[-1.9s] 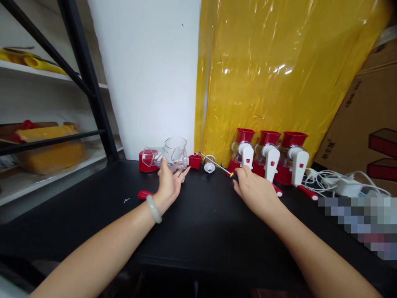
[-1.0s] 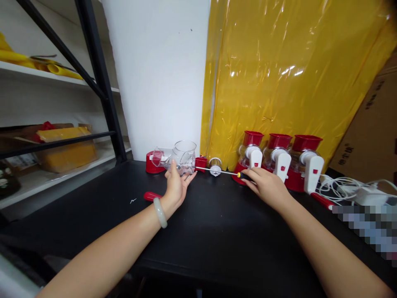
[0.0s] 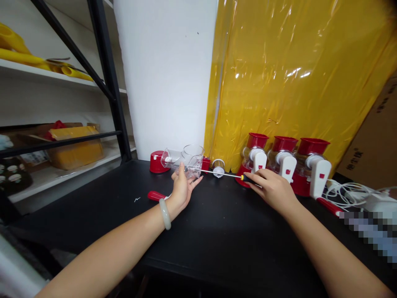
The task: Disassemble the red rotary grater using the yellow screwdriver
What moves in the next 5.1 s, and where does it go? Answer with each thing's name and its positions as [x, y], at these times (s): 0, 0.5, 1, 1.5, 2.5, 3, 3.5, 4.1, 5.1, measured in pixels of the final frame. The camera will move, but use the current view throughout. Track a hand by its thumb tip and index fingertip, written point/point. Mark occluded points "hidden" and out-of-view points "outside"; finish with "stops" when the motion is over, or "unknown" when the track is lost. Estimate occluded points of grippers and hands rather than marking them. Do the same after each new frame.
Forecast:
left hand: [182, 162]/[184, 163] [185, 164]/[191, 164] [183, 165]/[190, 165] [182, 163]/[189, 163] [187, 162]/[192, 163] stops
right hand: [249, 182]/[245, 176] [267, 166]/[265, 166] [267, 166]/[262, 168] [261, 165]/[263, 167] [264, 166]/[263, 169] [264, 168]/[265, 166] unknown

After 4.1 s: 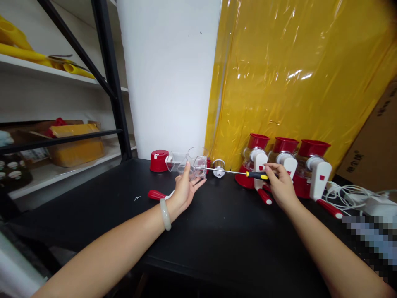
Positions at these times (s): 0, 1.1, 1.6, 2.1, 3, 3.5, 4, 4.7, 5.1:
yellow and black screwdriver: [240, 173] [240, 171] [240, 171] [242, 171] [245, 170] [251, 169] stops
clear plastic grater body: [189, 162] [189, 163] [190, 164] [190, 163] [193, 165] [197, 161] [200, 166] stops
left hand: [189, 162]/[194, 164] [188, 162]/[194, 163] [187, 162]/[195, 164] [188, 162]/[195, 163] [193, 164]/[196, 165] [200, 165]/[180, 162] [201, 165]/[192, 170] [203, 167]/[197, 169] [202, 167]/[197, 169]
right hand: [264, 166]/[264, 166] [264, 166]/[268, 165] [268, 175]/[270, 165] [269, 177]/[272, 164] [272, 171]/[274, 162] [278, 168]/[284, 162] [284, 165]/[284, 162] stops

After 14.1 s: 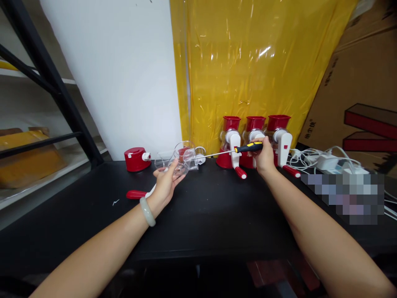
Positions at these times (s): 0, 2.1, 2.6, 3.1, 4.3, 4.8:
right hand: [263, 137]/[254, 144] [252, 140]/[255, 146] [254, 138]/[255, 146] [255, 137]/[255, 146] unknown

